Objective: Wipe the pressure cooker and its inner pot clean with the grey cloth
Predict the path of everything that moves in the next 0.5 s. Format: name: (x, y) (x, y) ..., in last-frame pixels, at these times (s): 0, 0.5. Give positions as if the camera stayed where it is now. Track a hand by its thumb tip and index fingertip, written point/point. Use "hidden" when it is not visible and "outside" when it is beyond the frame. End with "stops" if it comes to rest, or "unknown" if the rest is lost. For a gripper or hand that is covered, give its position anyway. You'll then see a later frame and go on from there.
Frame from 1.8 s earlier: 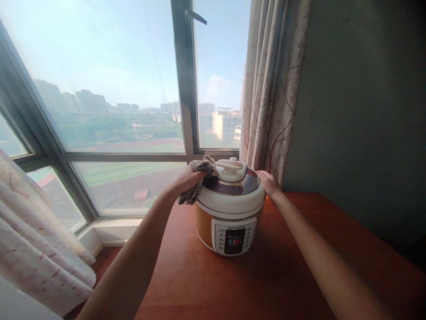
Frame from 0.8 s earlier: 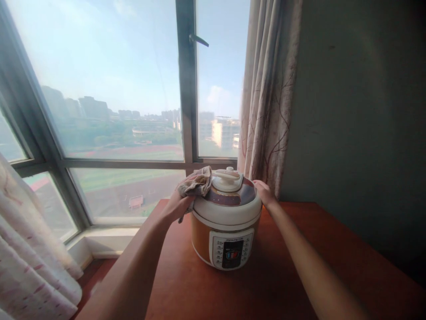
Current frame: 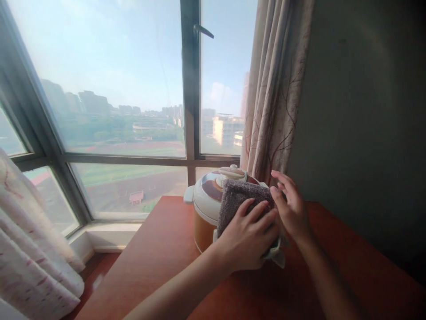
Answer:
left hand: (269, 251)/(280, 226) (195, 193)/(200, 187)
right hand: (271, 188)/(268, 175) (221, 229)/(228, 198)

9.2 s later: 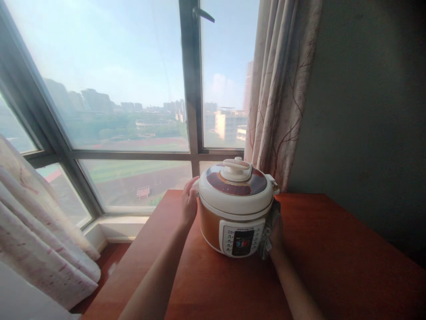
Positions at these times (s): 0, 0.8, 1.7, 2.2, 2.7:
grey cloth: hidden (265, 240) (259, 223) (255, 213) (253, 249)

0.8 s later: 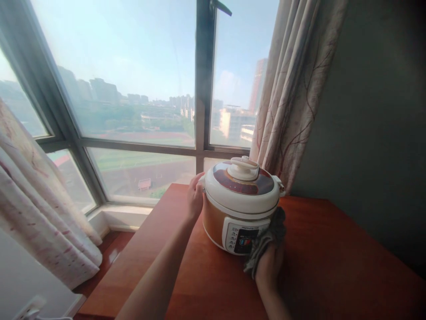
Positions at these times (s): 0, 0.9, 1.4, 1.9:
grey cloth: (267, 240) (263, 223) (261, 212) (255, 247)

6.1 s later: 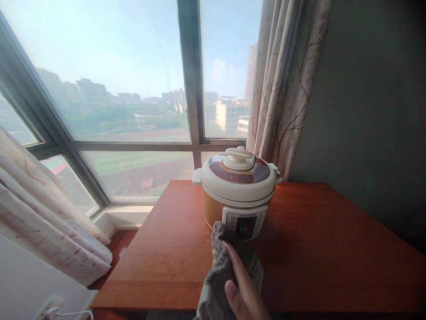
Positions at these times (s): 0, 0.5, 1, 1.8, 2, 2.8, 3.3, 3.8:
grey cloth: (226, 271) (219, 235) (214, 211) (224, 222) (224, 220) (218, 221) (225, 243) (219, 245)
right hand: (232, 282)/(225, 247) (278, 175)/(272, 168) (261, 166)/(254, 162) (269, 193)/(262, 185) (245, 221)/(241, 210) (238, 228)/(229, 222) (235, 224)/(226, 220) (222, 236)/(211, 232)

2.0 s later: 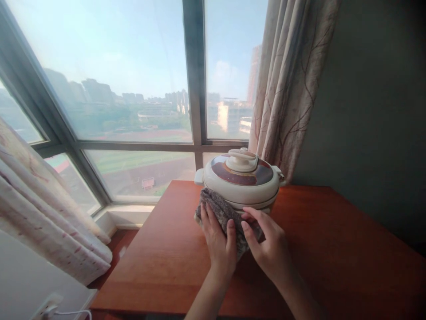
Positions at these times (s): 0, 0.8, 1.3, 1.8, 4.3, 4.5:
grey cloth: (225, 222) (219, 224) (226, 246) (220, 248) (198, 199) (197, 183)
left hand: (228, 221)/(208, 203) (222, 228)/(207, 202) (219, 225)/(212, 201) (216, 222)/(210, 205) (200, 195)/(200, 191) (196, 176)/(200, 174)
right hand: (247, 225)/(244, 213) (240, 231)/(231, 224) (236, 227)/(228, 223) (223, 239)/(213, 235) (237, 157)/(237, 150) (237, 157)/(237, 150)

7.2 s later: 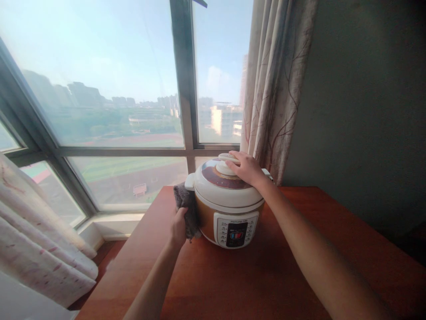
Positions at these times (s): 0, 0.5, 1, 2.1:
grey cloth: (187, 210) (211, 201) (194, 221) (178, 218)
left hand: (187, 207)/(188, 207) (229, 222)/(216, 193) (199, 217)/(199, 211) (171, 214)/(174, 210)

